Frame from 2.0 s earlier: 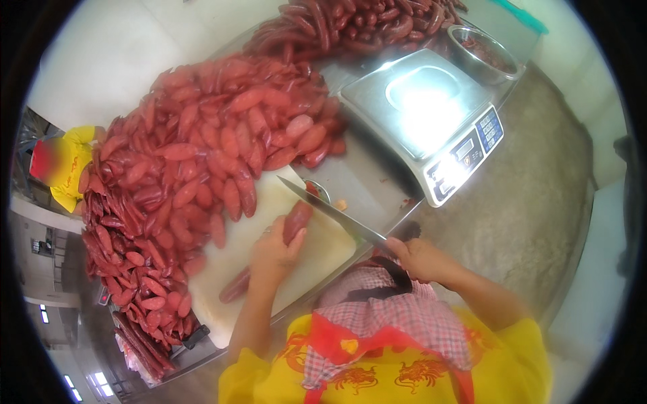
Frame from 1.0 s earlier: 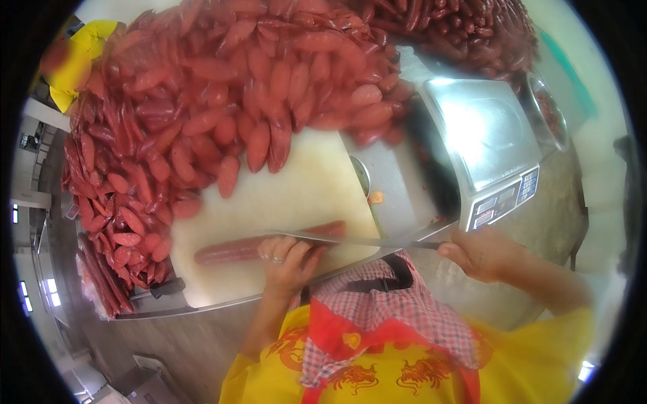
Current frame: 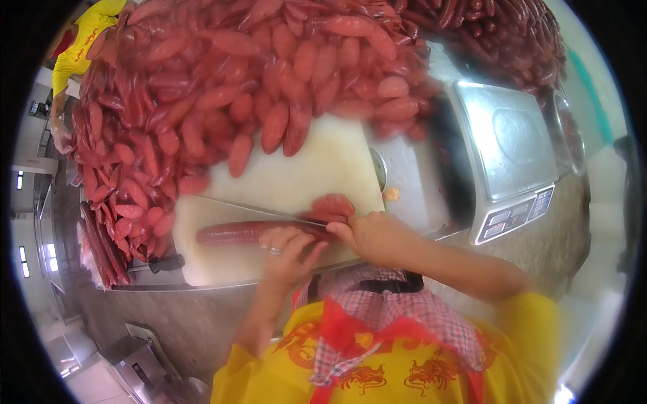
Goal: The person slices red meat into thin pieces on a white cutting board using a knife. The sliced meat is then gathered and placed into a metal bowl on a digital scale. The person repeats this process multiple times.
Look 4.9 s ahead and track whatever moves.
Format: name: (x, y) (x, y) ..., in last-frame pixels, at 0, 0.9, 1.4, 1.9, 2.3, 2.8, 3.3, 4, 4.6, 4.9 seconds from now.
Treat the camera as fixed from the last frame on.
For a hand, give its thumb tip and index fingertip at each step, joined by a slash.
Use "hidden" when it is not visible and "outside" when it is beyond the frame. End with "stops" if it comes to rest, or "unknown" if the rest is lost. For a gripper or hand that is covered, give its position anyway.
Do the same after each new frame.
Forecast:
long kitchen knife: (288, 216) (348, 248) (305, 225) (267, 219) (320, 244) (303, 243) (251, 228) (246, 235) (238, 233) (271, 253)
red sausage: (267, 232) (258, 230) (251, 228) (237, 230) (237, 232) (234, 234) (229, 233) (224, 237) stops
left hand: (318, 243)/(307, 238) (294, 243)/(286, 236) (287, 237)/(273, 231) (284, 239)/(272, 236) (272, 239)/(258, 235) (253, 241)/(241, 236) (248, 244)/(236, 240) (232, 244)/(223, 242) (232, 248)/(223, 244) (223, 246)/(210, 239)
right hand: (340, 230)/(362, 236) (409, 274)/(428, 272) (361, 246)/(380, 245) (308, 240)/(327, 235) (374, 269)/(393, 266) (359, 269)/(374, 263) (298, 246)/(301, 237) (285, 249)/(302, 248) (286, 240)/(298, 243) (329, 275)/(356, 273)

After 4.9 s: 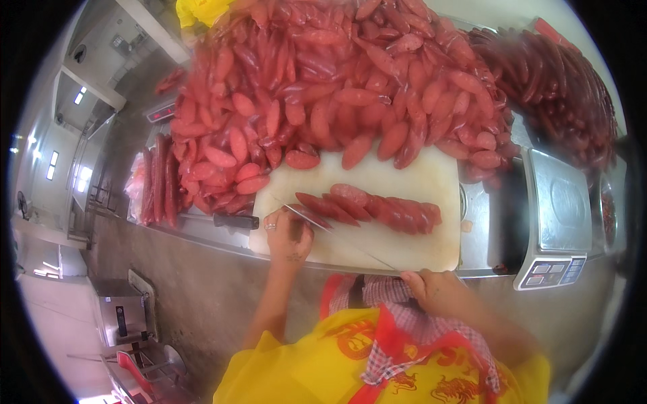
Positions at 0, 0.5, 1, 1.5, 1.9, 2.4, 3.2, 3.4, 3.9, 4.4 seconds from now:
long kitchen knife: (354, 244) (320, 219) (469, 240) (432, 258) (364, 148) (450, 66) (596, 222) (609, 224) (613, 257) (623, 246)
red sausage: (308, 217) (310, 211) (378, 209) (384, 202) (277, 71) outside hidden hidden hidden hidden
red sausage: hidden hidden hidden hidden hidden hidden hidden hidden (488, 60) (485, 26)
left hand: (305, 225)/(297, 214) (303, 225)/(298, 217) (344, 179)/(345, 176) (399, 200)/(363, 179) (302, 78)/(265, 70) outside outside (471, 13)/(463, 11) (498, 55)/(493, 62) (495, 14)/(488, 13)
right hand: (404, 276)/(420, 286) (351, 236)/(369, 250) (497, 274)/(489, 308) (450, 255)/(452, 292) (379, 138)/(390, 194) (475, 92)/(451, 137) (589, 272)/(550, 276) (599, 270)/(568, 271) (600, 288)/(577, 287) (601, 287)/(574, 282)

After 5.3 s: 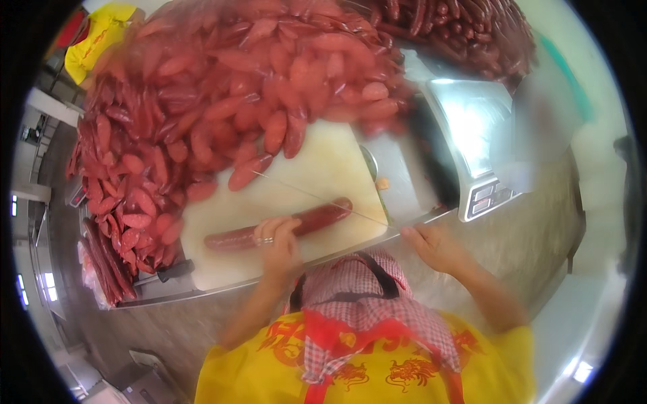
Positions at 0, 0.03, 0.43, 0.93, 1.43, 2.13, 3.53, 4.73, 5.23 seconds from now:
long kitchen knife: (346, 209) (346, 210) (361, 209) (301, 203) (366, 212) (347, 215) (325, 227) (273, 213) (328, 220)
red sausage: (280, 229) (280, 229) (279, 220) (276, 222) (273, 221) (264, 224) (255, 230) (243, 233) (266, 227)
left hand: (295, 231)/(296, 221) (299, 229)/(301, 221) (330, 216)/(322, 215) (329, 218)/(320, 218) (328, 219)/(319, 218) (314, 225)/(306, 219) (294, 236)/(287, 229) (249, 236)/(230, 229) (284, 235)/(274, 228)
right hand: (404, 229)/(412, 243) (403, 227)/(412, 240) (424, 213)/(441, 220) (348, 202)/(361, 206) (403, 218)/(420, 219) (397, 226)/(412, 228) (373, 234)/(391, 237) (318, 215)/(342, 223) (389, 227)/(407, 235)

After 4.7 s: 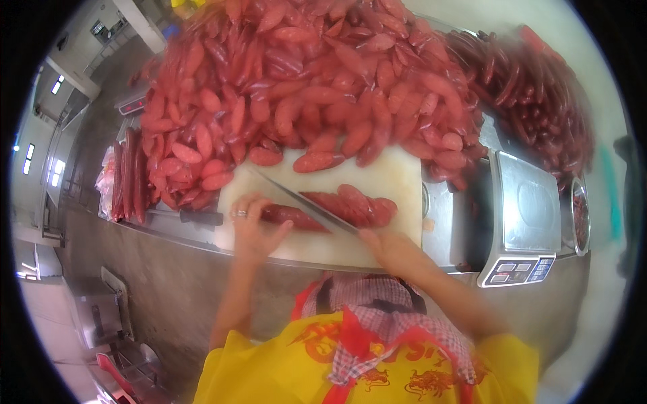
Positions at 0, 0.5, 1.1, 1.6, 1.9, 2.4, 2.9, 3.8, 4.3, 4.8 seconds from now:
long kitchen knife: (321, 211) (369, 239) (316, 215) (373, 257) (327, 226) (360, 251) (304, 212) (317, 226) (294, 217) (426, 241)
red sausage: (286, 216) (311, 221) (308, 221) (305, 220) (302, 219) (299, 219) (297, 216) (289, 214) (290, 215) (361, 204)
left hand: (290, 221)/(276, 207) (322, 235)/(318, 225) (322, 235)/(322, 230) (314, 235)/(310, 227) (315, 236)/(311, 228) (308, 234)/(303, 224) (303, 231)/(298, 223) (291, 227)/(287, 219) (292, 227)/(286, 221) (330, 181)/(331, 175)
right hand: (364, 231)/(377, 248) (421, 266)/(429, 280) (356, 241)/(373, 258) (426, 288)/(439, 299) (363, 254)/(378, 260) (415, 280)/(426, 290) (347, 244)/(364, 255) (373, 261)/(378, 262) (332, 246)/(347, 245) (455, 269)/(445, 302)

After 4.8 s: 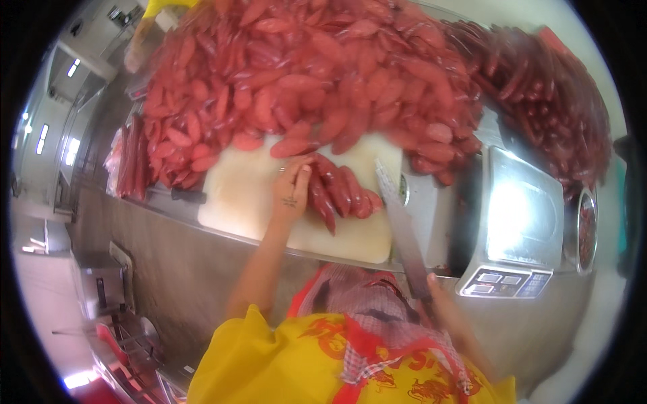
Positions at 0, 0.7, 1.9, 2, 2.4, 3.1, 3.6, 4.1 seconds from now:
long kitchen knife: (404, 237) (397, 187) (566, 215) (567, 218) (563, 236) (568, 240) (563, 296) (575, 340)
red sausage: (336, 192) (355, 121) hidden hidden hidden hidden hidden hidden
red sausage: hidden hidden hidden hidden (480, 80) (540, 105) (559, 208) (543, 220)
left hand: (305, 168)/(308, 161) (377, 132)/(334, 106) (451, 24)/(441, 12) (477, 56)/(475, 52) (469, 94)/(469, 88) (508, 91)/(519, 84) (539, 208)/(547, 188) (598, 166)/(592, 149)
right hand: (432, 271)/(418, 305) (426, 205)/(416, 255) (560, 266)/(527, 278) (560, 268)/(527, 278) (547, 282)/(521, 283) (552, 289)/(520, 292) (532, 344)/(496, 337) (539, 376)/(511, 363)

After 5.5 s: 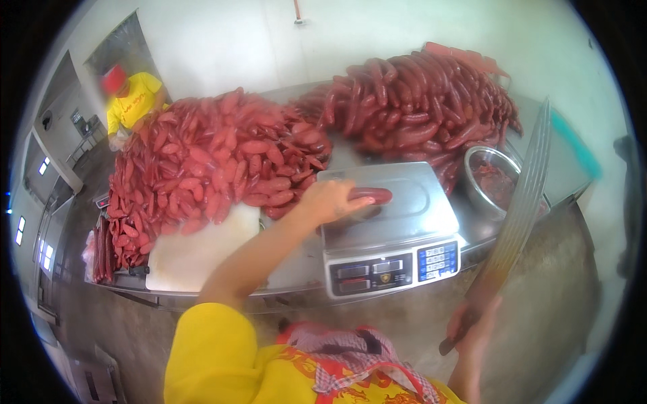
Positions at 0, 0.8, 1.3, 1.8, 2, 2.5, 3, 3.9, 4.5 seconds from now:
long kitchen knife: (514, 232) (247, 272) (247, 280) (260, 294) (238, 281) (257, 296) (233, 284) (233, 293) (235, 297)
red sausage: (349, 197) (191, 263) (190, 264) (189, 264) (189, 264) (182, 264) (176, 262) (175, 263) (170, 264)
left hand: (369, 206)/(346, 195) (225, 280)/(222, 270) (225, 284)/(220, 275) (224, 285)/(217, 277) (224, 286)/(218, 278) (215, 283)/(209, 276) (205, 280)/(199, 273) (202, 283)/(196, 275) (195, 282)/(189, 273)
right hand: (503, 296)/(461, 313) (270, 286)/(294, 303) (266, 289)/(287, 295) (283, 307)/(309, 319) (259, 297)/(282, 306) (283, 313)/(310, 323) (259, 303)/(276, 307) (251, 309)/(271, 317) (255, 314)/(273, 321)

